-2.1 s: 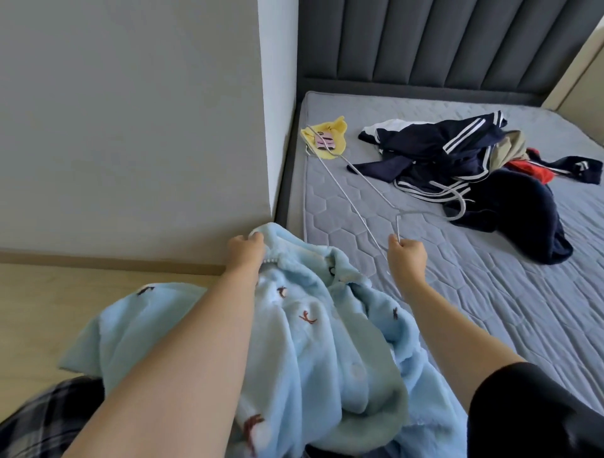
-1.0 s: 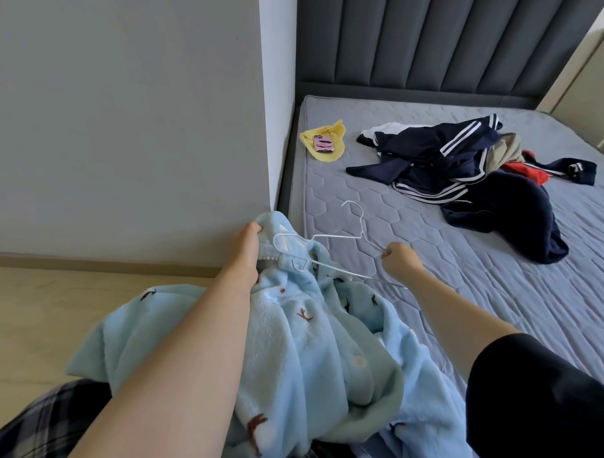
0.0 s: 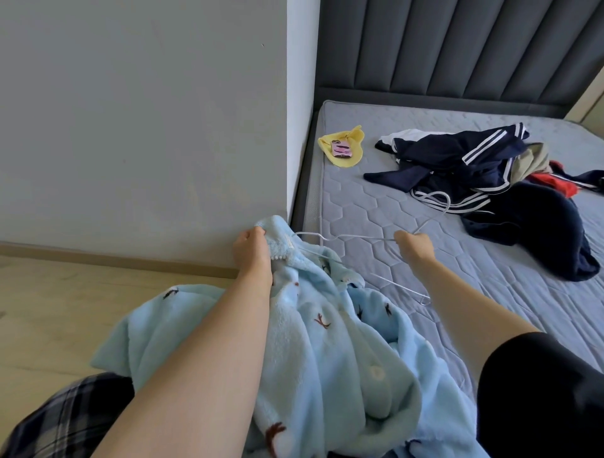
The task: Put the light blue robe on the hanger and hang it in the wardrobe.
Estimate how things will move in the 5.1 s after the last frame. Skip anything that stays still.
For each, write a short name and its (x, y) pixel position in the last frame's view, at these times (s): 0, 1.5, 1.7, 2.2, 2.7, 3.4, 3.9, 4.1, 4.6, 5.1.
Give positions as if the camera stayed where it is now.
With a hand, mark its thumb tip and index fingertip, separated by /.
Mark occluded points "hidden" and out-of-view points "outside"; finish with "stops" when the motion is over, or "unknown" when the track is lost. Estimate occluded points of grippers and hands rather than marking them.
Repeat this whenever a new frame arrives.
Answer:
light blue fleece robe: (323, 349) (310, 363) (310, 366) (307, 351) (318, 289) (101, 99) outside outside (14, 161) (86, 151)
white wire hanger: (373, 247) (331, 216) (318, 217) (309, 203) (305, 128) outside outside outside outside outside
left hand: (259, 231)/(266, 232) (308, 218)/(295, 227) (286, 224)/(276, 235) (273, 215)/(260, 227) (255, 148)/(261, 143) outside outside outside outside outside
right hand: (399, 241)/(402, 248) (322, 186)/(329, 208) (361, 229)/(360, 238) (377, 251)/(375, 255) (432, 160)/(437, 125) outside outside outside outside outside

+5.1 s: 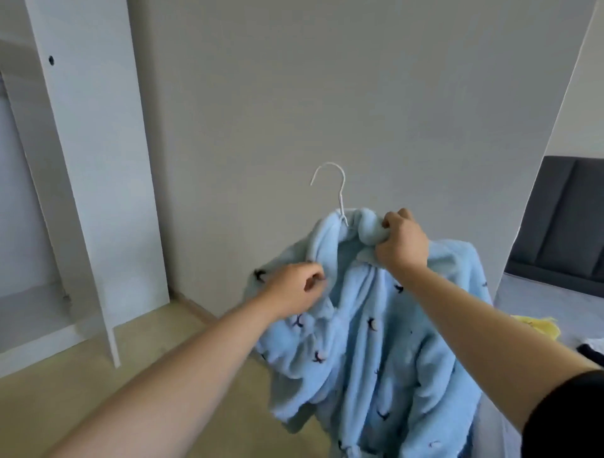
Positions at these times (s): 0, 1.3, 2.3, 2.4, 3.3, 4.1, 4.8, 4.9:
light blue fleece robe: (363, 340) (310, 372) (341, 390) (337, 393) (349, 368) (382, 372) (429, 451) outside
white wire hanger: (343, 213) (343, 229) (346, 245) (358, 240) (375, 215) (445, 157) (492, 136) (436, 254)
left hand: (322, 286)/(315, 290) (282, 264)/(290, 251) (325, 283)/(313, 289) (328, 283)/(313, 288) (339, 261)/(336, 237) (368, 215)/(361, 223) (384, 212)/(363, 210) (360, 310)/(347, 303)
right hand: (390, 243)/(384, 233) (371, 250)/(393, 237) (361, 278)/(376, 285) (390, 262)/(389, 262) (382, 265)/(395, 274) (470, 224)/(468, 225) (529, 214)/(532, 222) (467, 312)/(466, 319)

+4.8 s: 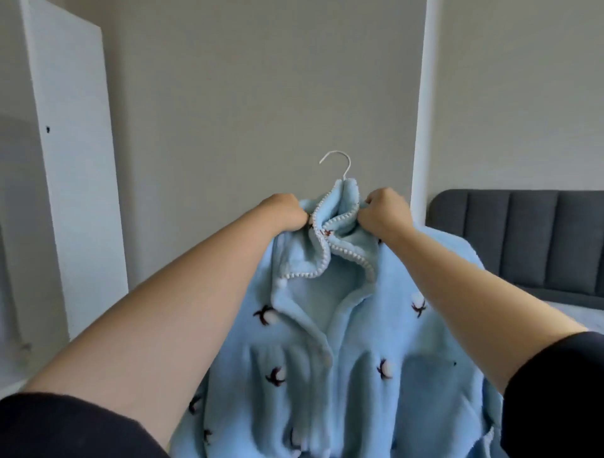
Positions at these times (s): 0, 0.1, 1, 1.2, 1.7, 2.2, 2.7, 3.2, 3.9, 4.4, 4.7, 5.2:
light blue fleece robe: (335, 349) (332, 408) outside outside outside outside outside outside outside outside outside outside
white wire hanger: (344, 176) (337, 243) (322, 366) (321, 369) (316, 375) (316, 374) (317, 372) (319, 369) (324, 365) (323, 364) (318, 369) (320, 374)
left hand: (300, 217)/(290, 219) (296, 283)/(289, 282) (309, 419)/(294, 424) (280, 382)/(282, 392) (283, 403)/(287, 399) (273, 387)/(278, 389) (279, 396)/(289, 390) (289, 397)/(294, 385) (297, 404)/(302, 399) (284, 404)/(292, 394) (304, 415)/(292, 420) (307, 405)/(307, 409)
right hand: (368, 212)/(369, 216) (358, 276)/(358, 280) (352, 386)/(344, 404) (326, 415)/(323, 413) (319, 419)/(327, 427) (330, 422)/(319, 419) (325, 435)/(317, 424) (318, 448)/(326, 447) (324, 408)/(327, 418) (324, 406)/(328, 416) (328, 405)/(331, 412) (323, 418)/(323, 424)

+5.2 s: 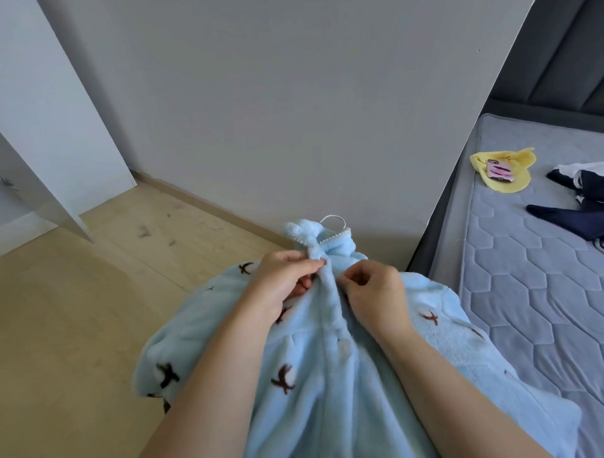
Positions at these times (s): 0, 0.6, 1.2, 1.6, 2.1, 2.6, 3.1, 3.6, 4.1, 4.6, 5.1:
light blue fleece robe: (335, 364) (335, 365) (335, 365) (336, 364) (337, 370) (337, 369) (339, 369) (338, 370) (339, 371) (339, 369) (348, 361)
white wire hanger: (343, 226) (331, 239) hidden hidden hidden hidden hidden hidden hidden hidden (334, 234)
left hand: (323, 263)/(323, 268) (330, 280)/(320, 294) (321, 279)/(328, 296) (335, 282)/(335, 287) (341, 283)/(329, 288) (335, 290)/(332, 292) (335, 286)/(332, 292) (338, 287)/(332, 291) (340, 287)/(331, 293) (335, 286)/(334, 292) (336, 275)/(340, 280)
right hand: (343, 277)/(344, 286) (347, 285)/(341, 292) (347, 285)/(341, 290) (342, 285)/(339, 284) (343, 296)/(333, 288) (347, 293)/(337, 283) (334, 289)/(340, 295) (343, 292)/(352, 302) (347, 297)/(351, 296) (339, 285)/(346, 296) (374, 254)/(373, 267)

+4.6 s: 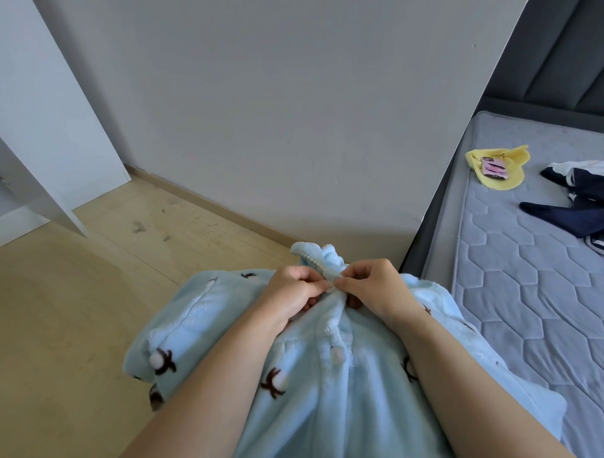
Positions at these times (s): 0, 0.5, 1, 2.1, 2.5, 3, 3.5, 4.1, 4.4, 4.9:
light blue fleece robe: (332, 364) (341, 355) (343, 346) outside outside hidden hidden outside outside outside
white wire hanger: hidden (328, 229) (340, 198) outside outside outside hidden outside outside outside
left hand: (329, 281)/(327, 287) (330, 270)/(334, 275) (335, 272)/(334, 279) outside outside unknown
right hand: (333, 280)/(339, 291) (368, 250)/(367, 263) (336, 240)/(350, 250) outside outside outside unknown

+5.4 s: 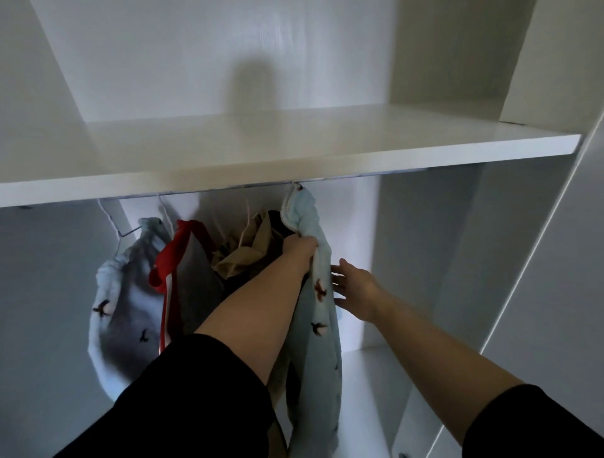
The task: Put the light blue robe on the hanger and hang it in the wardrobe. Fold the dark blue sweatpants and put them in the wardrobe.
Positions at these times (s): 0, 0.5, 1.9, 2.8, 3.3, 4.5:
light blue fleece robe: (315, 330) (310, 342) hidden hidden hidden hidden
left hand: (314, 244)/(307, 244) (308, 276)/(307, 279) unknown
right hand: (337, 261)/(322, 270) (314, 303)/(307, 307) unknown

